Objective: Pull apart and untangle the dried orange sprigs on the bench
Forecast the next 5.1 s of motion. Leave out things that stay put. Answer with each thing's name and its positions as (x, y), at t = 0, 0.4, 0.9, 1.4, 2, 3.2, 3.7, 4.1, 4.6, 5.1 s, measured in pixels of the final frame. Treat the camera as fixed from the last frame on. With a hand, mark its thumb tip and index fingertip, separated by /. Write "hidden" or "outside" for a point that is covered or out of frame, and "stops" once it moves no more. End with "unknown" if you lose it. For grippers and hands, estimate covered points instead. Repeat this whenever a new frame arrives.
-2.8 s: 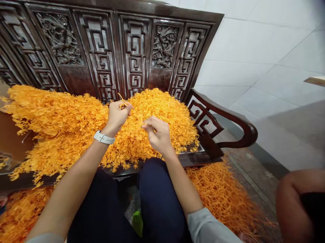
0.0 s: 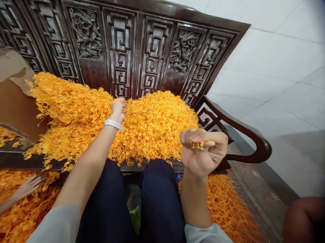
orange dried sprig: hidden (137, 107) (155, 118) (156, 118) (151, 118) (174, 126) outside hidden hidden hidden
right hand: (200, 139)/(191, 140) (166, 117)/(173, 111) (178, 116)/(172, 116) (184, 116)/(174, 116) (176, 122)/(171, 127) (181, 119)/(180, 120) (227, 150)/(217, 143) (150, 176)/(140, 164) (135, 164)/(132, 161) (124, 118)/(123, 118)

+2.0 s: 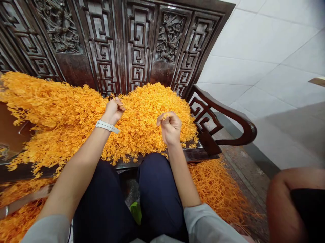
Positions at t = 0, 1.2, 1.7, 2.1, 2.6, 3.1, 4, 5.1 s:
orange dried sprig: (140, 113) (162, 119) (306, 179) hidden hidden hidden hidden hidden
leafy orange dried sprig: hidden hidden hidden hidden hidden (110, 113) (122, 104) (114, 110)
left hand: (121, 99)/(120, 99) (163, 126)/(163, 122) unknown
right hand: (164, 115)/(160, 121) (169, 112)/(168, 113) (214, 138)/(204, 132) (143, 173)/(133, 162) (127, 163)/(124, 159) (113, 117)/(113, 117) (129, 101)/(131, 100) (117, 110)/(122, 115)

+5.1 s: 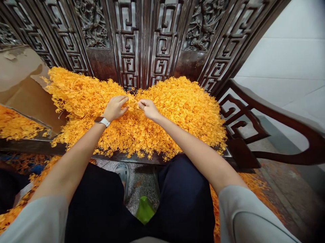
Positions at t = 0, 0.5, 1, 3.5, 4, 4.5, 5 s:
leafy orange dried sprig: (133, 104) (157, 83) (167, 79) (168, 91) (157, 84) (165, 81) (172, 89)
left hand: (127, 107)/(129, 98) (133, 103)/(128, 89) (149, 87)/(146, 85) (166, 94)/(158, 105) (153, 96)/(152, 100) (167, 96)/(163, 99) (169, 96)/(167, 102)
right hand: (136, 104)/(141, 109) (170, 76)/(171, 81) (176, 75)/(176, 81) (184, 76)/(184, 80) (197, 84)/(196, 89) (171, 83)/(168, 92) (181, 76)/(181, 79)

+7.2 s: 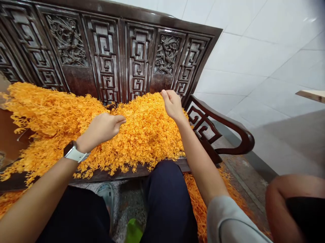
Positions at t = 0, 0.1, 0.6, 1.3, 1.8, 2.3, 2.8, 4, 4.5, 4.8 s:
leafy orange dried sprig: (130, 122) (132, 123) (138, 128) (134, 118) (126, 115) (133, 95) (112, 97) (139, 106) (124, 98) (135, 103)
left hand: (122, 122)/(123, 124) (123, 123)/(123, 124) (131, 128)/(133, 132) (126, 118)/(127, 119) (123, 114)/(122, 119) (133, 103)/(135, 109) (119, 101)/(118, 106) (141, 105)/(139, 110) (127, 95)/(124, 102) (135, 101)/(133, 106)
right hand: (159, 91)/(158, 99) (144, 99)/(145, 105) (155, 100)/(165, 118) (145, 109)/(146, 98) (195, 123)/(192, 121) (139, 105)/(140, 110) (133, 131)/(134, 131) (147, 117)/(145, 123) (151, 113)/(161, 103) (145, 115)/(146, 115)

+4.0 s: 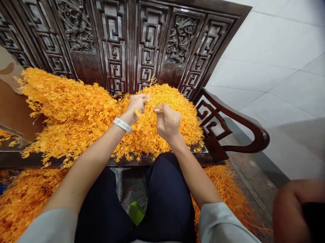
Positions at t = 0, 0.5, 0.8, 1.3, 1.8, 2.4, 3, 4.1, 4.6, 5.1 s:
leafy orange dried sprig: (147, 97) (132, 88) (143, 93) (126, 89) (134, 87) (128, 89) (153, 87) (136, 88) (126, 91) (135, 96)
left hand: (149, 96)/(147, 100) (136, 84)/(132, 92) (143, 91)/(141, 96) (128, 85)/(127, 91) (134, 86)/(131, 93) (133, 93)/(128, 96) (156, 96)/(152, 99) (133, 85)/(134, 91) (126, 90)/(123, 93) unknown
right hand: (155, 107)/(153, 113) (159, 104)/(170, 94) (153, 105)/(153, 106) (129, 166)/(139, 166) (152, 102)/(157, 99) (116, 182)/(124, 181) (158, 100)/(166, 101) (151, 105)/(153, 109) (145, 219)/(150, 209) (140, 119)/(144, 114)

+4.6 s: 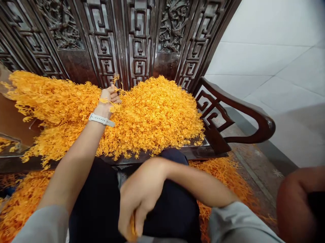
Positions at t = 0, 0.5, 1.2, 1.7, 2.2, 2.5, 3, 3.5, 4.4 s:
leafy orange dried sprig: (116, 86) (125, 92) (142, 101) (123, 91) (136, 94) (131, 91) (126, 87) (137, 97) (141, 97)
right hand: (134, 221)/(139, 210) (128, 115)/(134, 110) (149, 98)/(151, 109) (126, 149)/(129, 152) (144, 97)/(147, 99) (144, 118)/(139, 124) (148, 100)/(151, 94) (141, 105)/(149, 114) (144, 103)/(150, 102)

